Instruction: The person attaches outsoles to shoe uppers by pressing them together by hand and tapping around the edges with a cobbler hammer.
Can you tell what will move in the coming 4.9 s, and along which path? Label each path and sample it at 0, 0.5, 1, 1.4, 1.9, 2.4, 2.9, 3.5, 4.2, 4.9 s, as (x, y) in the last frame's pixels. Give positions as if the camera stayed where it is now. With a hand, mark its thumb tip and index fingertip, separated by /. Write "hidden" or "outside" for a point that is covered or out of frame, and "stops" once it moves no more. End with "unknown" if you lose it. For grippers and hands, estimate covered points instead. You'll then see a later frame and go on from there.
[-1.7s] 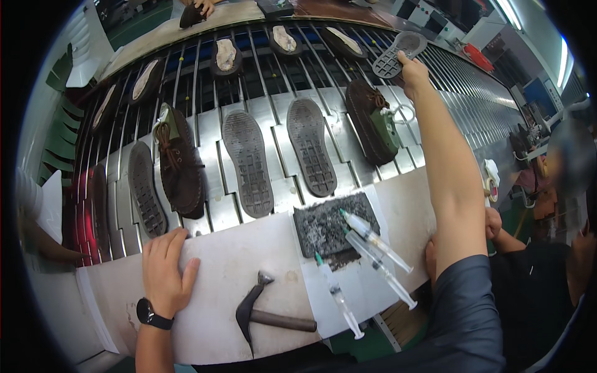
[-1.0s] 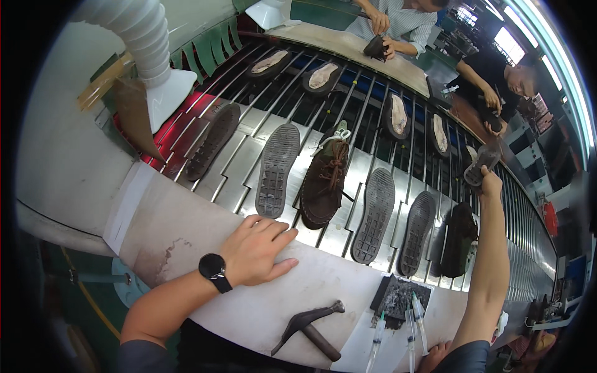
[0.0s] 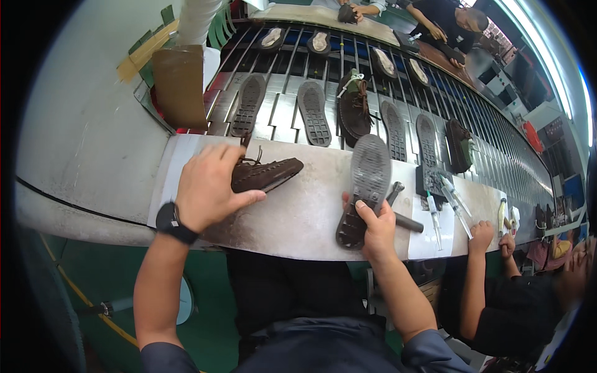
dark brown rubber outsole: (365, 189) (389, 193) (368, 225) (361, 227) (358, 231) (362, 281) (337, 253) (331, 252) (334, 245) (354, 224)
brown moccasin upper on green last: (259, 175) (296, 209) (297, 240) (305, 241) (298, 216) (327, 240) (323, 227) (325, 217) (323, 216) (332, 210)
left hand: (253, 196)/(238, 149) (282, 217)/(308, 189) (320, 280)/(331, 267) (306, 255)/(322, 239) (285, 167)/(281, 132) (329, 204)/(338, 153) (354, 312)/(343, 176) (352, 313)/(351, 196) (347, 271)/(352, 196) (361, 260)/(364, 171)
right hand: (357, 200)/(356, 190) (416, 195)/(371, 195) (383, 218)/(368, 206) (379, 214)/(364, 209) (372, 222)/(360, 205) (345, 299)/(334, 273) (342, 273)/(325, 249) (336, 275)/(320, 255) (340, 274)/(322, 253) (358, 257)/(337, 238)

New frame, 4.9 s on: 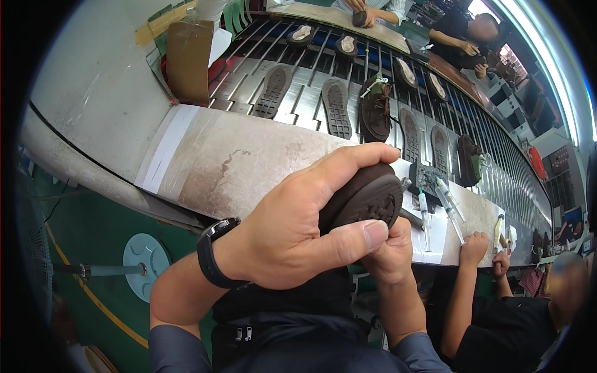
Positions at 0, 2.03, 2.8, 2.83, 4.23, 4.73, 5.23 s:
dark brown rubber outsole: (369, 205) (248, 256) (214, 250) (212, 251) (197, 254) (238, 232) (245, 228)
brown moccasin upper on green last: (350, 189) (252, 226) (230, 222) (229, 222) (215, 226) (249, 198) (252, 197)
left hand: (379, 232)/(386, 154) (196, 289)/(241, 195) (177, 255)/(196, 197) (177, 256)/(195, 198) (191, 244)/(165, 228) (228, 236)/(220, 210) (235, 232)/(226, 216)
right hand: (367, 242)/(348, 222) (266, 268)/(280, 256) (235, 266)/(249, 256) (233, 266)/(248, 257) (218, 259)/(235, 254) (267, 227)/(272, 220) (266, 231)/(272, 219)

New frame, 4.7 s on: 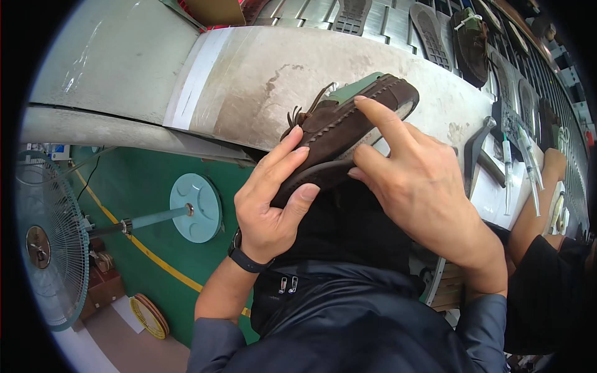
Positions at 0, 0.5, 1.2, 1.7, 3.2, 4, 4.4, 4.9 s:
dark brown rubber outsole: (328, 174) (337, 168) (346, 159) (376, 156) (372, 166) (374, 158) (416, 83) (398, 90)
brown moccasin upper on green last: (343, 129) (346, 126) (354, 115) (347, 123) (365, 123) (373, 108) (373, 33) (361, 43)
left hand: (312, 179)/(301, 145) (322, 173)/(310, 152) (324, 160)/(312, 149) (332, 177)/(303, 161) (388, 145)/(369, 59) (397, 137)/(380, 50) (389, 157)/outside (377, 118)/outside
right hand: (367, 168)/(376, 159) (364, 173)/(376, 158) (360, 160)/(372, 149) (426, 144)/(428, 110) (410, 125)/(406, 107) (400, 132)/(407, 122) (385, 114)/(429, 87) (391, 105)/(420, 88)

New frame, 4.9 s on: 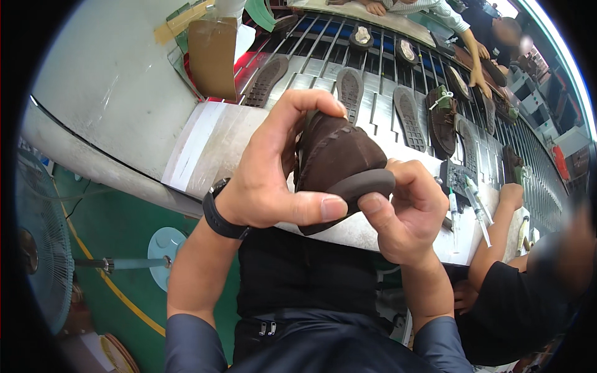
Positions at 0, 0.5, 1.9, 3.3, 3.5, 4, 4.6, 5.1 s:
dark brown rubber outsole: (356, 189) (305, 210) (247, 220) (284, 220) (283, 220) (284, 216) (289, 210) (291, 203)
brown moccasin upper on green last: (336, 159) (298, 179) (248, 188) (281, 203) (282, 203) (282, 199) (283, 192) (282, 188)
left hand: (342, 212)/(332, 101) (293, 212)/(296, 148) (249, 218)/(234, 186) (281, 234)/(271, 195) (279, 226)/(270, 197) (281, 221)/(273, 193) (274, 212)/(271, 193) (276, 207)/(273, 192)
right hand: (352, 198)/(373, 182) (316, 216)/(338, 198) (262, 224)/(271, 204) (300, 218)/(297, 208) (301, 218)/(295, 211) (295, 216)/(292, 206) (305, 210)/(304, 192) (300, 206)/(303, 187)

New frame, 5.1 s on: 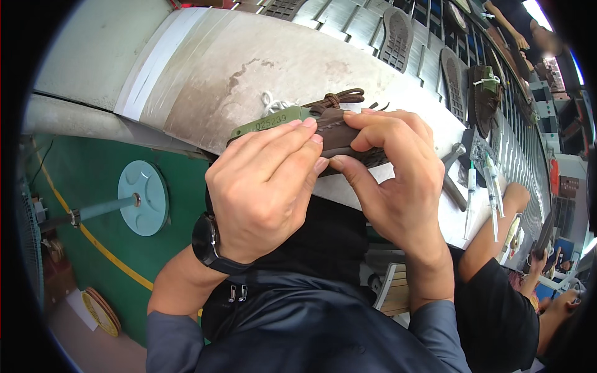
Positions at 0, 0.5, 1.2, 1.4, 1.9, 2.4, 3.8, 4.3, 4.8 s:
dark brown rubber outsole: (338, 157) (358, 152) (350, 160) (349, 187) (333, 196) (337, 172) (331, 138) (330, 138) (326, 136)
brown moccasin upper on green last: (326, 132) (342, 131) (324, 138) (328, 151) (330, 162) (323, 142) (305, 129) (301, 129) (298, 126)
cobbler hammer: (451, 179) (451, 179) (451, 179) (451, 179) (451, 179) (451, 179) (393, 186) (372, 218) (342, 262)
left hand: (311, 158)/(316, 137) (337, 166)/(336, 115) (334, 162)/(336, 129) (324, 191)/(335, 152) (310, 199)/(335, 131) (313, 179)/(311, 106) (314, 145)/(297, 87) (311, 140)/(292, 84) (306, 137)/(288, 83)
right hand: (344, 160)/(364, 140) (378, 174)/(385, 112) (356, 170)/(372, 119) (372, 180)/(378, 123) (371, 195)/(372, 139) (355, 157)/(386, 109) (349, 166)/(361, 135) (322, 201)/(331, 169) (296, 247)/(304, 215)

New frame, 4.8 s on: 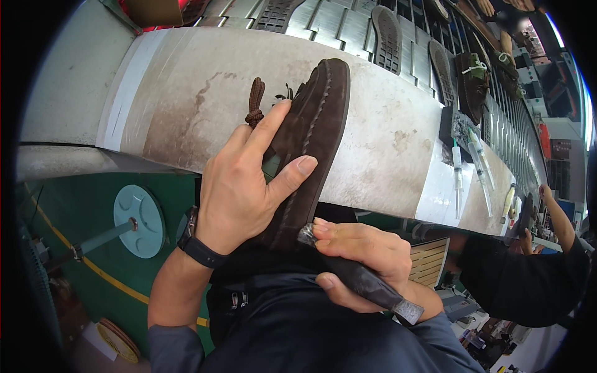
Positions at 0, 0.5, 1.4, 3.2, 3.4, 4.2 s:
dark brown rubber outsole: (331, 157) (321, 153) (311, 151) (322, 111) (374, 90) (424, 220)
brown moccasin upper on green last: (300, 149) (293, 145) (284, 143) (294, 104) (323, 80) (397, 200)
cobbler hammer: (362, 275) (371, 247) (383, 213) (382, 178) (391, 178) (551, 292)
left hand: (311, 161)/(283, 101) (304, 157)/(275, 100) (293, 149)/(264, 97) (337, 121)/(296, 12) (370, 126)/outside (402, 221)/(476, 176)
right hand: (318, 269)/(323, 241) (325, 241)/(327, 209) (339, 206)/(344, 175) (351, 161)/(351, 147) (356, 161)/(355, 148) (505, 325)/(536, 269)

